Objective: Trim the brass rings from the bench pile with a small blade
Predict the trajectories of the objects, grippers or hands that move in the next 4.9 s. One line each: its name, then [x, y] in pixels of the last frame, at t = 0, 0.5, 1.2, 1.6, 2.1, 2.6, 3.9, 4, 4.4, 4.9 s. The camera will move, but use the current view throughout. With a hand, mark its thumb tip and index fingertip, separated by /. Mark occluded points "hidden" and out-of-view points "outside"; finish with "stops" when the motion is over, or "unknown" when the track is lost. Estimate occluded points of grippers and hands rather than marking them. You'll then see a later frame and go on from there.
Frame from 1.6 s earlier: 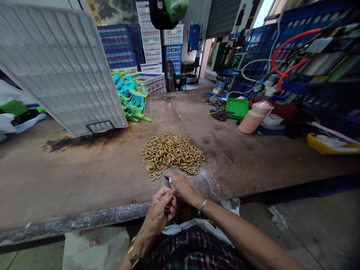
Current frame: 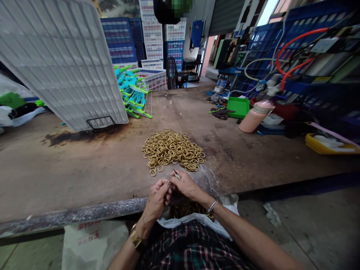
small trimming blade: [177, 175] [174, 183] [162, 170] [162, 168] [162, 169] [167, 174] [175, 175] [174, 176] [173, 182] [170, 184]
handful of brass rings: [166, 197] [162, 197] [156, 198] [155, 196] [155, 193] hidden hidden hidden hidden hidden
left hand: [170, 181]/[171, 187] [169, 181]/[168, 187] [159, 183]/[160, 190] [159, 185]/[158, 184] [158, 180]/[157, 187] unknown
right hand: [171, 177]/[171, 181] [175, 187]/[171, 185] [163, 172]/[164, 168] [165, 170]/[163, 167] [164, 172]/[163, 167] [167, 177]/[163, 176] [168, 177]/[169, 181] [168, 177]/[168, 181] [172, 182]/[170, 185] [173, 187]/[169, 187]

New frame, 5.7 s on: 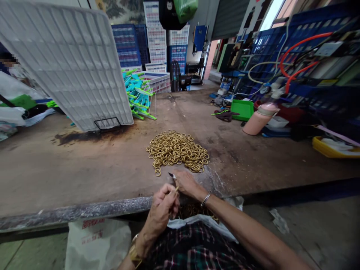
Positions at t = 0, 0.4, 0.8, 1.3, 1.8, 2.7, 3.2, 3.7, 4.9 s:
small trimming blade: [173, 176] [158, 167] [171, 166] [181, 177] [181, 178] [181, 182] [191, 184] [203, 188] [197, 191]
brass ring: hidden hidden [166, 167] [173, 181] hidden hidden hidden [193, 191] [190, 190]
left hand: [173, 189]/[173, 197] [156, 186]/[158, 187] [158, 185]/[158, 185] [171, 180]/[171, 181] [176, 181]/[176, 184] unknown
right hand: [176, 179]/[173, 178] [163, 166]/[157, 162] [169, 166]/[167, 167] [177, 179]/[174, 180] [176, 180]/[178, 183] [177, 182]/[179, 188] unknown

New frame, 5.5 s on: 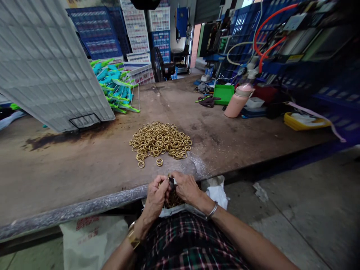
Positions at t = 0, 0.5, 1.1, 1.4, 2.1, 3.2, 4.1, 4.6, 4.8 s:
small trimming blade: [173, 181] [200, 201] [184, 180] [157, 168] [177, 155] [173, 163] [169, 170] [171, 161] [171, 160]
brass ring: [159, 161] [159, 161] [159, 161] [163, 160] [171, 158] [167, 167] [165, 168] [164, 168] [161, 167]
left hand: [169, 179]/[169, 185] [172, 199]/[171, 201] [178, 198]/[176, 193] [175, 197]/[174, 193] [176, 183]/[177, 191] [167, 168]/[167, 173] [165, 168]/[166, 173] [163, 170]/[164, 174] [161, 166]/[162, 171]
right hand: [178, 182]/[172, 179] [200, 200]/[195, 202] [181, 181]/[176, 179] [162, 167]/[159, 165] [173, 153]/[172, 157] [168, 165]/[169, 169] [172, 173]/[168, 172] [170, 164]/[168, 167] [164, 164]/[165, 172]

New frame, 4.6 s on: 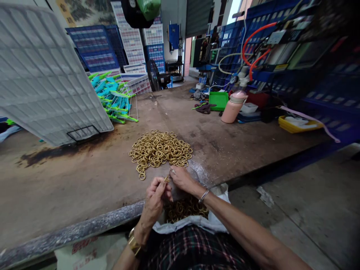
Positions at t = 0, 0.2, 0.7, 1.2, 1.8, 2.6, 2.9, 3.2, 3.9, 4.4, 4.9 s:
small trimming blade: [172, 171] [173, 171] [174, 176] [172, 177] [173, 177] [167, 188] [165, 175] [146, 174] [160, 178] [163, 179] [165, 179]
brass ring: hidden hidden [166, 183] [164, 183] [164, 185] [164, 185] [160, 191] [146, 199] hidden hidden hidden
left hand: [165, 182]/[166, 187] [163, 179]/[165, 183] [163, 182]/[163, 185] [163, 182]/[163, 183] [165, 184]/[162, 186] [165, 184]/[161, 187] [161, 189]/[158, 191] [145, 196]/[146, 193] [147, 183]/[149, 186] [156, 186]/[158, 186] [156, 187]/[158, 193]
right hand: [171, 174]/[170, 177] [166, 175]/[167, 184] [169, 178]/[167, 181] [166, 180]/[162, 178] [168, 178]/[166, 182] [171, 188]/[167, 187] [169, 178]/[166, 177] [147, 177]/[148, 173] [157, 180]/[154, 179] [156, 181]/[159, 189] [159, 182]/[161, 189]

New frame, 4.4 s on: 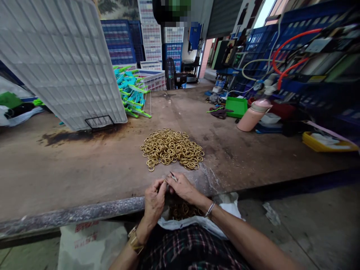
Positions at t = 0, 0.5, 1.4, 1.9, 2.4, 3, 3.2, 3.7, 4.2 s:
small trimming blade: [174, 177] [176, 177] [169, 186] [169, 184] [169, 186] [170, 162] [170, 159] [173, 161] [179, 172]
brass ring: hidden hidden hidden hidden hidden hidden hidden [169, 159] [170, 180]
left hand: [167, 182]/[170, 183] [168, 184]/[168, 189] [165, 182]/[164, 190] [165, 183]/[165, 191] [164, 184]/[164, 192] [160, 181]/[161, 186] [157, 182]/[159, 185] [160, 179]/[160, 181] [170, 183]/[173, 181]
right hand: [167, 177]/[169, 186] [170, 179]/[171, 186] [174, 188]/[169, 187] [173, 188]/[169, 187] [173, 189]/[168, 188] [171, 164]/[170, 160] [170, 160]/[170, 157] [170, 162]/[171, 165] [172, 178]/[176, 182]

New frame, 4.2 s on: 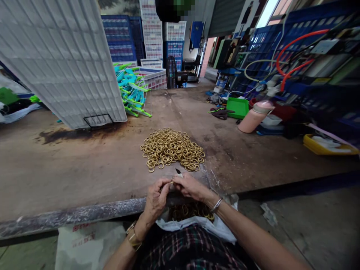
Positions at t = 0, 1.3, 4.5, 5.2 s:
small trimming blade: [179, 173] [175, 185] hidden [190, 176]
left hand: [170, 185]/[173, 183] [168, 182]/[167, 188] unknown
right hand: [173, 179]/[177, 184] [175, 186]/[172, 189] unknown

